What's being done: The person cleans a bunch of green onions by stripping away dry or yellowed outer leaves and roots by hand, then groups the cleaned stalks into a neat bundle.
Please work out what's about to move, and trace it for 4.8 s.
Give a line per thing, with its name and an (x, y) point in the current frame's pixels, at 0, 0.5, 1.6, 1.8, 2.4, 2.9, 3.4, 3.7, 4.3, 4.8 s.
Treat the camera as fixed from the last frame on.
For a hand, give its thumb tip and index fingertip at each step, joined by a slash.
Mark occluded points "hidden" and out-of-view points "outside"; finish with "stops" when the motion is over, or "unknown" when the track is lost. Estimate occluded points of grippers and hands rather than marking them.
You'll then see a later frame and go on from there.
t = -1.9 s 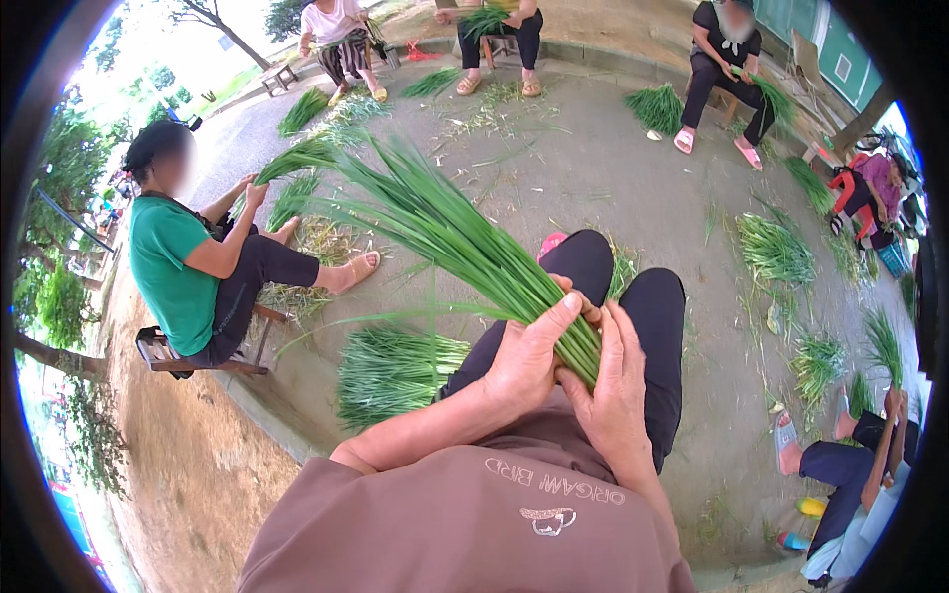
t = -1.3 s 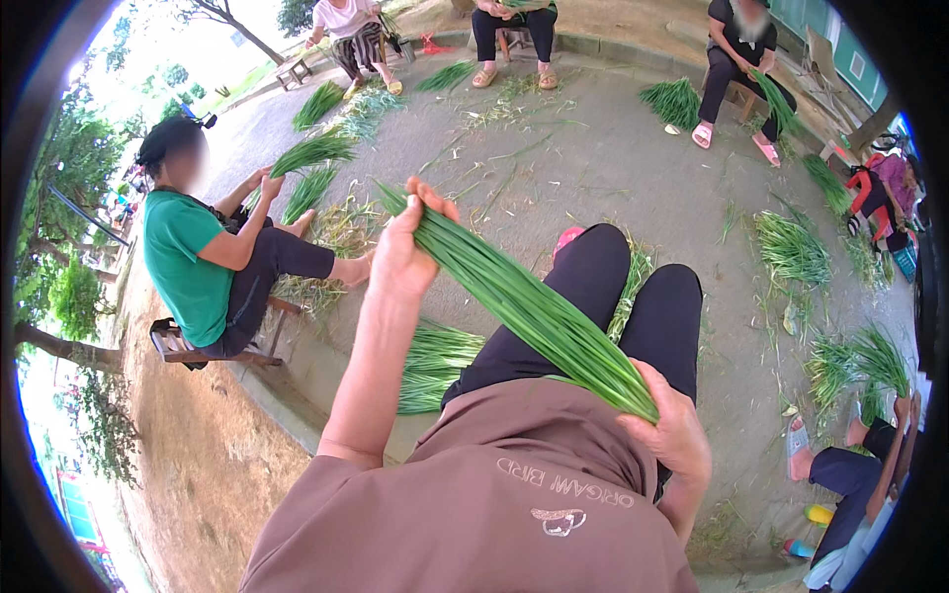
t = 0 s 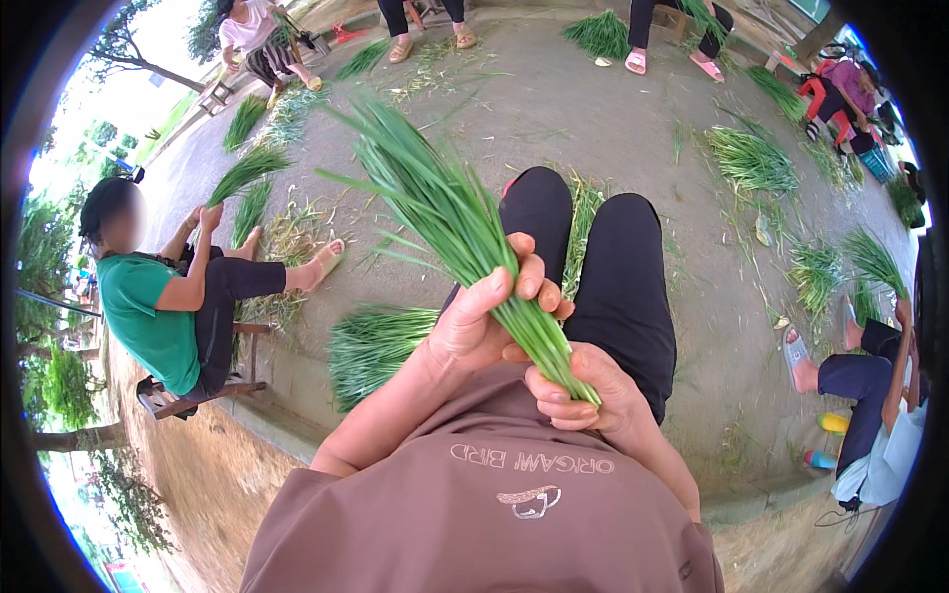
bunch of green onions: (467, 245) (482, 261) (531, 199) (527, 220) (444, 230) (474, 240) (460, 234) (463, 236) (464, 233) (474, 238)
small bunch of green onions: hidden hidden hidden hidden hidden hidden (570, 254) (611, 258) (567, 253) (581, 248)
left hand: (497, 272)/(531, 237) (490, 227)/(498, 232) (535, 250)/(564, 231) (541, 272)/(561, 243) (527, 265)/(523, 239) (543, 283)/(532, 250) (544, 288)/(526, 252) (541, 282)/(524, 249) (545, 291)/(531, 256) (548, 294)/(533, 251)
right hand: (587, 342)/(529, 365) (674, 302)/(632, 252) (558, 327)/(564, 312) (559, 337)/(556, 323) (553, 340)/(577, 297) (585, 319)/(586, 303) (571, 328)/(586, 311) (616, 301)/(604, 301) (555, 333)/(572, 310) (600, 308)/(584, 297)

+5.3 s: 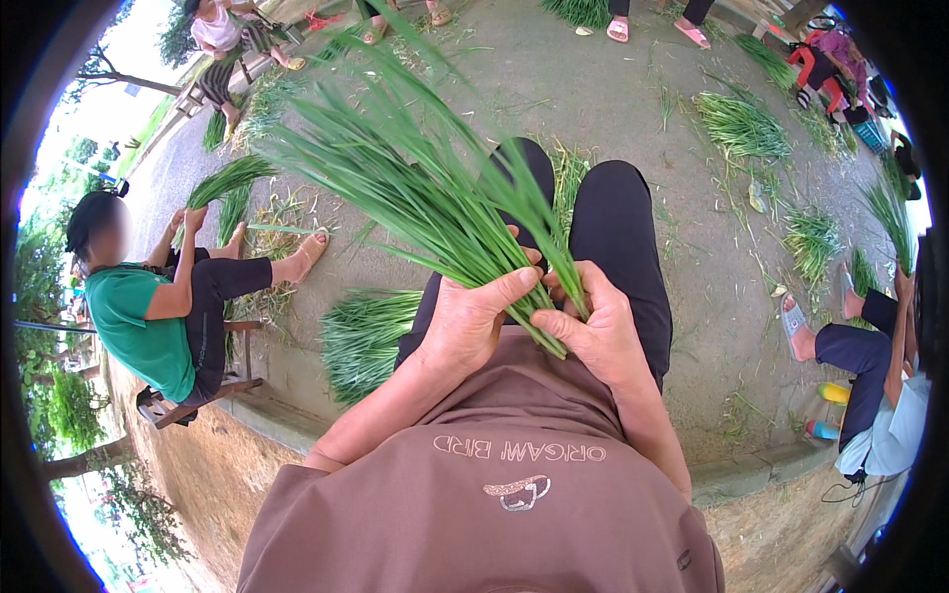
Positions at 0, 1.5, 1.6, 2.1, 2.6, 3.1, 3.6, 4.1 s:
bunch of green onions: (437, 222) (450, 224) (450, 223) (454, 208) (442, 225) (448, 221) (441, 229) (458, 223)
small bunch of green onions: (526, 208) (565, 197) (564, 199) (551, 210) (632, 192) (525, 196) (589, 193) (545, 195)
left hand: (531, 275)/(516, 234) (525, 264)/(515, 223) (525, 267)/(515, 225) (532, 277)/(524, 234) (512, 262)/(497, 230) (525, 264)/(512, 227) (504, 243)/(495, 226) (522, 258)/(518, 228)
right hand: (548, 300)/(553, 283) (555, 280)/(551, 254) (555, 283)/(550, 259) (570, 275)/(561, 270) (604, 251)/(596, 247) (550, 279)/(555, 267) (558, 278)/(566, 259) (557, 280)/(543, 264)

